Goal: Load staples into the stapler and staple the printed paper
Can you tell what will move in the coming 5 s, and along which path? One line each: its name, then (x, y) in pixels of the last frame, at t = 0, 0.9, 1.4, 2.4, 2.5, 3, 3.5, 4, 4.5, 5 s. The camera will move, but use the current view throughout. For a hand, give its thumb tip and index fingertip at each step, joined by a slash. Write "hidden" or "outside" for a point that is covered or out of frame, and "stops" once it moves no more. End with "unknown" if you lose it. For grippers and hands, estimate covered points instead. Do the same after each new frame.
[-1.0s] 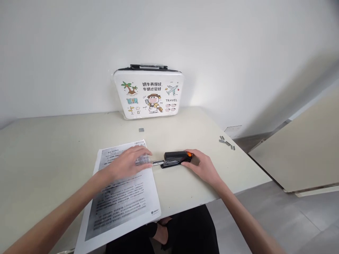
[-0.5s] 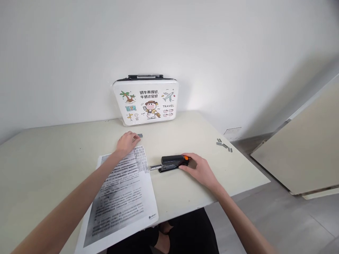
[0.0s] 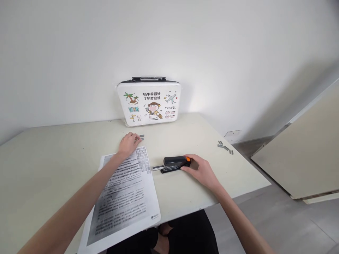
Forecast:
black stapler with orange button: (176, 163) (176, 164) (176, 164) (176, 164) (176, 165) (174, 174) (174, 176) stops
strip of staples: (141, 139) (148, 159) (154, 168) (154, 169) (154, 169) hidden hidden hidden hidden hidden
left hand: (141, 139)/(140, 141) (152, 161)/(154, 159) (160, 170)/(160, 169) (159, 170)/(158, 169) (157, 173)/(157, 169) (162, 186)/(160, 184) (165, 185)/(160, 179) (152, 174)/(150, 167) (127, 157)/(123, 158) (136, 248)/(149, 208)
right hand: (182, 167)/(184, 158) (182, 168)/(184, 160) (182, 168)/(184, 160) (183, 168)/(184, 159) (183, 168)/(184, 160) (182, 174)/(181, 166) (181, 177)/(180, 168) (182, 179)/(181, 168) (182, 180)/(182, 170) (181, 181)/(183, 172)

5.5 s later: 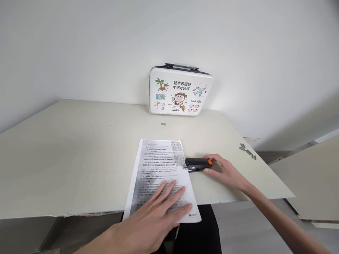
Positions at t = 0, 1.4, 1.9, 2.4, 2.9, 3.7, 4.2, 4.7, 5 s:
black stapler with orange button: (198, 164) (187, 166) (198, 162) (187, 162) (203, 164) (256, 171) (218, 161) (167, 138) (167, 138)
printed paper: (162, 177) (162, 181) (162, 181) (162, 180) (155, 178) (219, 146) stops
left hand: (171, 228)/(194, 207) (187, 178)/(187, 156) (188, 177)/(186, 155) (186, 177)/(184, 155) (156, 176)/(161, 157) (213, 160)/(208, 143) (178, 138)/(178, 137) (152, 128)/(153, 132) (151, 128)/(152, 132)
right hand: (205, 168)/(203, 159) (177, 152)/(176, 151) (181, 156)/(176, 148) (183, 151)/(179, 146) (206, 169)/(207, 162) (252, 178)/(254, 171) (216, 166)/(217, 160) (168, 141)/(169, 136) (175, 136)/(171, 134)

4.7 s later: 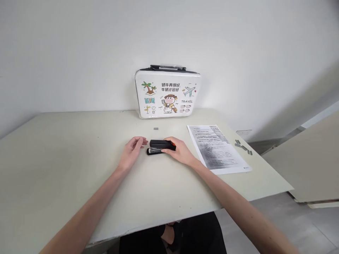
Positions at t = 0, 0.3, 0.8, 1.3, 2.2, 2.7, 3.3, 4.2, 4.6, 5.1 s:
black stapler with orange button: (161, 147) (161, 147) (161, 147) (162, 147) (158, 147) (164, 143) (151, 137) (139, 129) stops
strip of staples: hidden hidden hidden hidden (136, 151) (137, 150) (137, 150) (207, 147) (232, 146) hidden
left hand: (144, 137)/(146, 142) (143, 137)/(145, 141) (130, 135)/(135, 137) (133, 136)/(138, 139) (135, 143)/(138, 142) (149, 151)/(151, 143) (142, 141)/(142, 147) (142, 140)/(154, 141) (146, 140)/(154, 141) (146, 139)/(153, 141)
right hand: (162, 150)/(163, 143) (169, 143)/(166, 141) (174, 139)/(169, 141) (165, 150)/(167, 145) (173, 150)/(164, 150) (172, 147)/(170, 144) (153, 141)/(155, 138) (157, 153)/(157, 152) (233, 148)/(233, 147) (244, 156)/(241, 151)

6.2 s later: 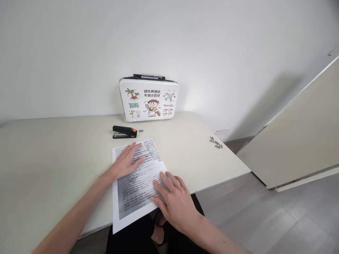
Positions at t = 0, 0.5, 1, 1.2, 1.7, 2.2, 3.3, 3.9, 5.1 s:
black stapler with orange button: (124, 132) (124, 132) (124, 132) (123, 136) (136, 138) (177, 159) stops
printed paper: (139, 179) (120, 188) (120, 190) (119, 184) stops
strip of staples: (141, 131) (141, 131) (141, 131) (141, 131) (141, 131) (141, 131) (141, 131) (141, 131) (153, 146)
left hand: (144, 158)/(142, 146) (129, 166)/(128, 150) (129, 170)/(133, 158) (130, 171)/(133, 158) (129, 171)/(132, 158) (131, 168)/(135, 156) (166, 163)/(166, 158) (159, 164)/(158, 162) (156, 144)/(159, 144)
right hand: (155, 196)/(154, 182) (146, 169)/(146, 174) (132, 139)/(132, 130) (127, 137)/(127, 132) (138, 139)/(142, 135) (179, 161)/(180, 157) (190, 150)/(184, 155) (191, 151)/(184, 156) (191, 151)/(186, 158)

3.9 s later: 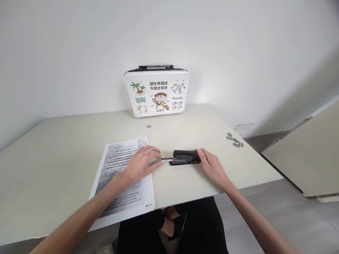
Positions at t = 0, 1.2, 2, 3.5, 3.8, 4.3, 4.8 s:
strip of staples: (149, 126) (158, 143) (166, 160) stops
left hand: (163, 163)/(163, 161) (160, 142)/(164, 141) (168, 161)/(172, 159) (164, 163)/(166, 161) (166, 160)/(167, 159) (168, 161)/(168, 159) (164, 163)/(164, 161)
right hand: (200, 150)/(192, 155) (200, 151)/(194, 157) (199, 151)/(195, 157) (199, 151)/(194, 155) (199, 151)/(194, 156) (200, 151)/(196, 159) (192, 159)/(192, 155)

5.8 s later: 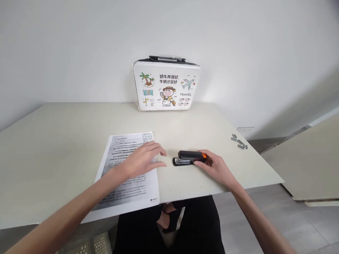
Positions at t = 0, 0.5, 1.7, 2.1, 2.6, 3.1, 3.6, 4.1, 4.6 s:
black stapler with orange button: (190, 158) (189, 160) (184, 161) (181, 161) stops
printed paper: (127, 173) (129, 174) (153, 176) (158, 177) stops
left hand: (167, 167)/(165, 160) (137, 211)/(153, 193) (179, 171)/(178, 149) (182, 171)/(182, 147) stops
right hand: (196, 161)/(195, 155) (195, 164)/(194, 158) (178, 146)/(175, 149) (174, 148)/(171, 150) (174, 149)/(171, 150) (176, 147)/(172, 149) (174, 149)/(171, 149) stops

